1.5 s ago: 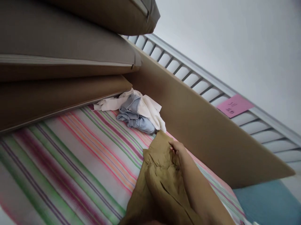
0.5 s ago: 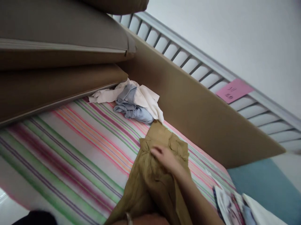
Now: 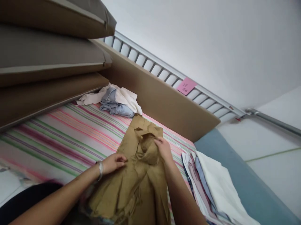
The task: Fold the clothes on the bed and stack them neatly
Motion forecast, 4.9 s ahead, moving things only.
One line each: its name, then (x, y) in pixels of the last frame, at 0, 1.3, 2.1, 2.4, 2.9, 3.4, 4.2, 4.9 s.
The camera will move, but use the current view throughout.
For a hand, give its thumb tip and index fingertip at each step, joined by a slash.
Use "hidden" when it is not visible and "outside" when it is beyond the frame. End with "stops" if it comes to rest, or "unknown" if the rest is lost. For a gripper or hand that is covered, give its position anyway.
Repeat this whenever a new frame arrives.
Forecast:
khaki garment: (139, 172) (145, 183) (143, 171) (138, 159) (140, 158) (139, 160) (140, 153) (139, 159)
left hand: (126, 165)/(128, 163) (84, 209)/(88, 201) (125, 181)/(130, 169) (124, 187)/(131, 173) (125, 182)/(132, 174) (127, 184)/(131, 179) (124, 188)/(133, 177) (128, 179)/(129, 183)

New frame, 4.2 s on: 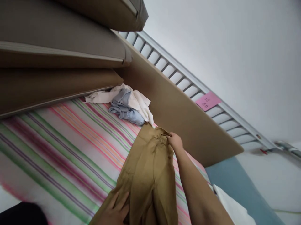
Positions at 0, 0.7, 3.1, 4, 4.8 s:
khaki garment: (148, 176) (148, 188) outside (153, 172) (151, 167)
left hand: (123, 223)/(136, 210) (132, 221)/outside outside (163, 170)/(161, 158) (160, 166)/(159, 155)
right hand: (167, 136)/(167, 136) (157, 171)/(162, 164) unknown

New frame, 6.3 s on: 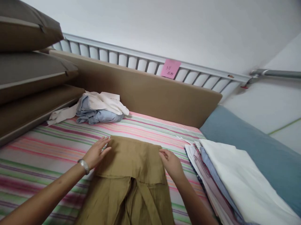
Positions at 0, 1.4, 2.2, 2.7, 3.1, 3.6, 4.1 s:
khaki garment: (132, 181) (128, 222) outside outside hidden outside (129, 203)
left hand: (110, 148)/(111, 140) outside outside outside unknown
right hand: (158, 154)/(157, 151) outside outside outside unknown

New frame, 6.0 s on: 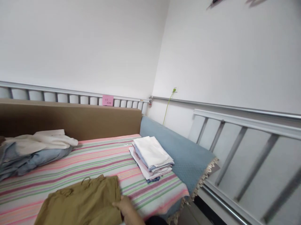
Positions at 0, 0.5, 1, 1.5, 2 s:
khaki garment: (82, 203) (83, 213) (122, 181) (159, 145) (159, 149)
right hand: (113, 205)/(112, 200) (113, 210)/(111, 208) (149, 172)/(143, 169) (166, 152)/(168, 151) (165, 154)/(167, 153)

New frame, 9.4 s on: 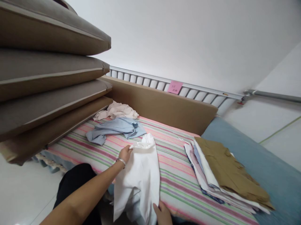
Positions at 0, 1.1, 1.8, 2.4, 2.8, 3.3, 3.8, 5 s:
white collared shirt: (140, 178) (169, 181) (193, 195) (173, 128) (180, 125) (198, 137) (194, 138) (187, 162)
left hand: (133, 150)/(134, 150) (145, 167)/(143, 149) (160, 161)/(159, 158) (158, 69)/(149, 72) (152, 72)/(145, 77) (148, 92)/(145, 93) (133, 123)/(131, 121) (158, 156)/(157, 155)
right hand: (153, 201)/(153, 199) (198, 145)/(193, 137) (233, 137)/(219, 127) (257, 60)/(259, 59) (243, 67)/(245, 66) unknown

